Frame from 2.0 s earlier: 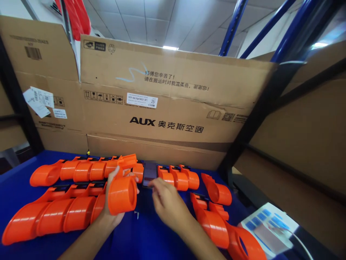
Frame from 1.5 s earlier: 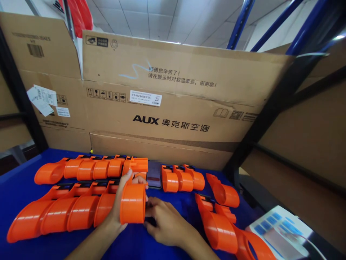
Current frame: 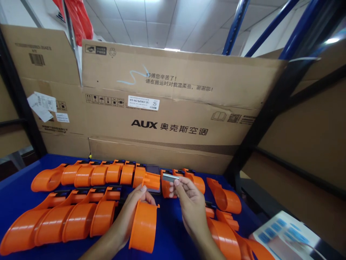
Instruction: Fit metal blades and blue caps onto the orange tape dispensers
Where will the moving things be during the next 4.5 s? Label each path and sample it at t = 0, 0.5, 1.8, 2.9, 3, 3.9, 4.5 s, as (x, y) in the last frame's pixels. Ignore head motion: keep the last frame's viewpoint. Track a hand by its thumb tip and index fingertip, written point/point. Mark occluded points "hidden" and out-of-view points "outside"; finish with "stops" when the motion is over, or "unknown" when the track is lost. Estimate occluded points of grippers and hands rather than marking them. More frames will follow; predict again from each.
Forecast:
orange tape dispenser: (144, 219) (144, 221) (138, 213) (140, 216) (143, 218) (153, 235) (150, 236)
serrated metal blade: (170, 178) (169, 179) (146, 170) (149, 172) (150, 173) (154, 181) (156, 186)
left hand: (146, 185)/(152, 203) (146, 184)/(155, 206) (139, 178)/(149, 202) (142, 180)/(150, 204) (143, 181)/(151, 204) (159, 198)/(159, 189) (156, 196)/(158, 195)

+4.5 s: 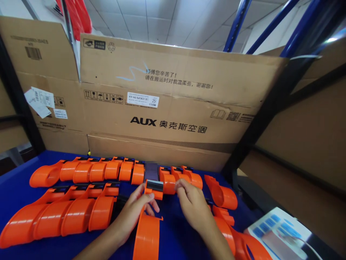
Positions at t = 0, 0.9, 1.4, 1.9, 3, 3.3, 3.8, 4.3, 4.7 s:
blue plastic cap: hidden hidden hidden hidden hidden (170, 193) (162, 193) (161, 192) (158, 195)
right hand: (179, 184)/(174, 191) (174, 204)/(173, 197) (172, 208)/(171, 199) (152, 208)/(147, 201) (170, 205)/(164, 202) (168, 190)/(165, 187) (162, 194)/(165, 195) (164, 195)/(162, 200) (162, 196)/(162, 203)

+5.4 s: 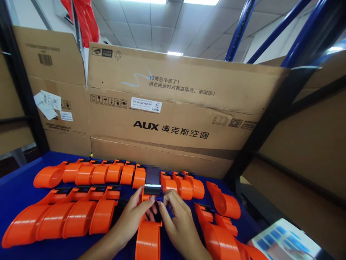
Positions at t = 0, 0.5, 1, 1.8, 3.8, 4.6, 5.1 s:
orange tape dispenser: (148, 234) (148, 234) (155, 236) (143, 229) hidden (162, 217) (161, 216)
black plastic clip: (153, 191) (152, 190) (158, 193) hidden hidden (144, 188) hidden
blue plastic cap: (159, 199) (160, 200) (163, 200) (145, 185) hidden (155, 192) (154, 194)
left hand: (155, 194)/(156, 196) (155, 195)/(157, 190) (163, 207)/(165, 191) (143, 180)/(156, 192) unknown
right hand: (161, 199)/(163, 208) (166, 201)/(169, 206) (168, 192)/(165, 188) (165, 191)/(160, 189) (169, 190)/(162, 182) (165, 199)/(162, 184) (164, 202)/(163, 183)

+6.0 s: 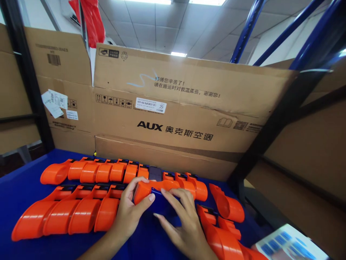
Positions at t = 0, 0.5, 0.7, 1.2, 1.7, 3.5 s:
orange tape dispenser: (157, 191) (154, 232) (147, 230) (156, 219) (181, 204) (216, 195)
black plastic clip: hidden (151, 184) (152, 184) (147, 180) hidden (207, 180)
blue plastic cap: (157, 196) (161, 189) (161, 187) (155, 188) hidden hidden
left hand: (152, 192)/(147, 180) (146, 188)/(150, 178) (146, 183)/(146, 178) (147, 183)/(146, 181) (150, 185)/(149, 182) (160, 197)/(160, 200)
right hand: (161, 212)/(163, 189) (172, 202)/(161, 203) (166, 207)/(161, 215) (165, 235)/(158, 202) (195, 224)/(188, 190) unknown

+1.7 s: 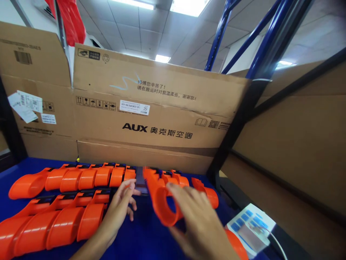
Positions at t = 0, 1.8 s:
orange tape dispenser: (163, 199) (193, 187)
left hand: (136, 185)/(135, 183) (145, 195)/(146, 198)

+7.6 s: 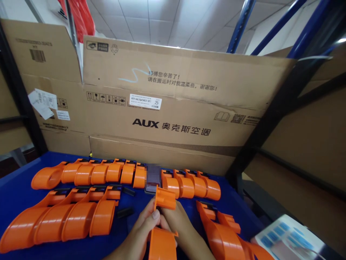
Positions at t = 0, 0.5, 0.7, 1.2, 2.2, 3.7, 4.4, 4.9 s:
orange tape dispenser: (163, 233) (162, 233) (162, 233) (157, 229) (153, 225) (158, 227) (130, 212) (149, 233)
serrated metal blade: hidden hidden hidden hidden (172, 178) (163, 181) (142, 168) (160, 183)
left hand: (157, 206)/(167, 226) (156, 206)/(168, 225) (156, 206)/(167, 227) (153, 200)/(164, 223) (149, 190)/(161, 217) (151, 190)/(158, 219) (130, 174)/(136, 199) (148, 191)/(154, 216)
right hand: (156, 207)/(155, 212) (156, 206)/(154, 213) (155, 207)/(154, 212) (154, 213)/(149, 206) (179, 177)/(175, 180) (168, 186)/(162, 184) (154, 208)/(145, 203) unknown

